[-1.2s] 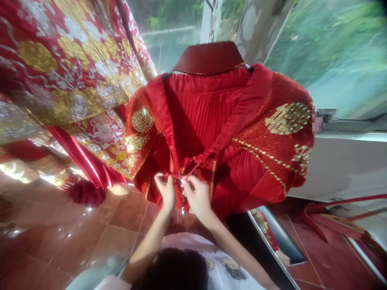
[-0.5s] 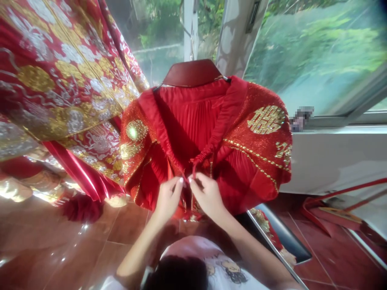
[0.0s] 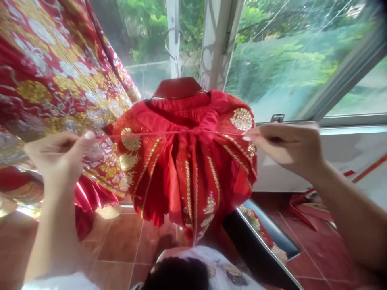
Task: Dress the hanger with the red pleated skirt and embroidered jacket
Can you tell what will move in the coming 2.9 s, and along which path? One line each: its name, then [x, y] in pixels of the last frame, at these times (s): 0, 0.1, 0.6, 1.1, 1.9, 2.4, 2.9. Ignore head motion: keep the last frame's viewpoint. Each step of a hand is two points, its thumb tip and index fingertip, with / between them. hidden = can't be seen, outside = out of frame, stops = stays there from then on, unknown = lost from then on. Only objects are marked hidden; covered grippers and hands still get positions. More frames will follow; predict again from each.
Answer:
left hand: [101, 133]/[96, 145] [103, 131]/[99, 145] [169, 141]/[168, 138] [169, 131]/[164, 128] [166, 117]/[166, 122] [178, 131]/[177, 136] [164, 132]/[165, 136]

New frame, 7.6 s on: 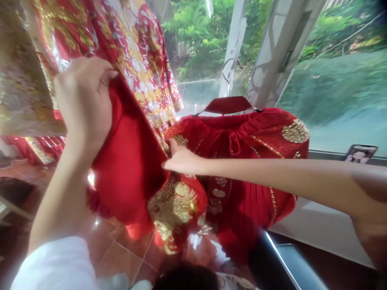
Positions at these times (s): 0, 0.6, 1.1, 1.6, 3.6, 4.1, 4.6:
red jacket with gold phoenix embroidery: [142, 165] [98, 152] [161, 134] [178, 164] [193, 161] [187, 151] [181, 143]
right hand: [161, 167]/[164, 146] [129, 88]/[126, 94] [188, 89]/[187, 91] [204, 99]/[203, 99] [247, 99]/[254, 94] unknown

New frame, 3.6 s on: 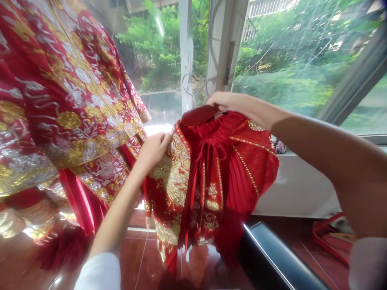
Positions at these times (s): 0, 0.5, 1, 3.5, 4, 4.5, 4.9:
red jacket with gold phoenix embroidery: [169, 181] [161, 171] [154, 163] [189, 167] [197, 171] [205, 173] [207, 171]

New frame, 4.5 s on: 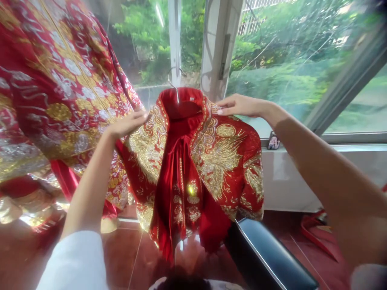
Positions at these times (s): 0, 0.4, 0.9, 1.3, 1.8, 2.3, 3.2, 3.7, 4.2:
red jacket with gold phoenix embroidery: [190, 165] [192, 163] [187, 163] [187, 164] [187, 166] [189, 161] [179, 164] [187, 164] [183, 167]
left hand: [150, 118]/[148, 124] [153, 132]/[139, 122] [126, 131]/[117, 142] [145, 135]/[147, 126] [173, 166]/[146, 153] [138, 200]/[137, 193] [172, 206]/[174, 203] [179, 205]/[181, 198] [145, 157]/[148, 160]
right hand: [214, 114]/[220, 115] [220, 125]/[224, 121] [231, 119]/[227, 131] [215, 124]/[205, 112] [199, 159]/[208, 139] [218, 197]/[214, 191] [210, 204]/[205, 202] [180, 187]/[180, 190] [186, 146]/[186, 146]

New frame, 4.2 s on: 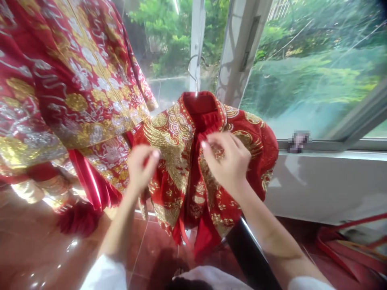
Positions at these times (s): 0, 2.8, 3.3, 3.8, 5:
red jacket with gold phoenix embroidery: [200, 165] [203, 159] [203, 156] [204, 157] [203, 148]
left hand: [158, 152]/[161, 155] [152, 139]/[142, 125] [164, 194]/[162, 185] [189, 210]/[193, 211] [179, 212]/[177, 211]

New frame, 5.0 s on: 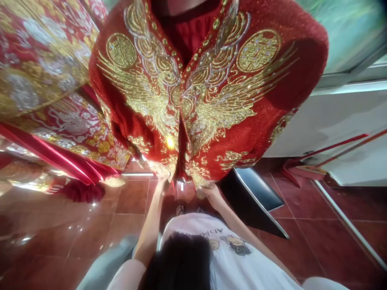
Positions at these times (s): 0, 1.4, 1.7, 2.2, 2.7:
red jacket with gold phoenix embroidery: [190, 101] [189, 105] [189, 106] [187, 110] [190, 108]
left hand: [172, 173]/[170, 172] [186, 179]/[181, 173] [185, 178]/[179, 171] [186, 179]/[179, 173] [182, 178]/[176, 173]
right hand: [200, 186]/[202, 181] [191, 185]/[194, 176] [191, 184]/[194, 176] [189, 181]/[192, 174] unknown

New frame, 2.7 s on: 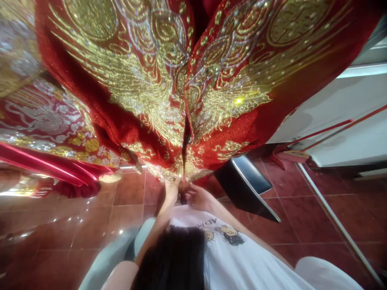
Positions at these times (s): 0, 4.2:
left hand: [181, 174]/[174, 169] [187, 179]/[184, 178]

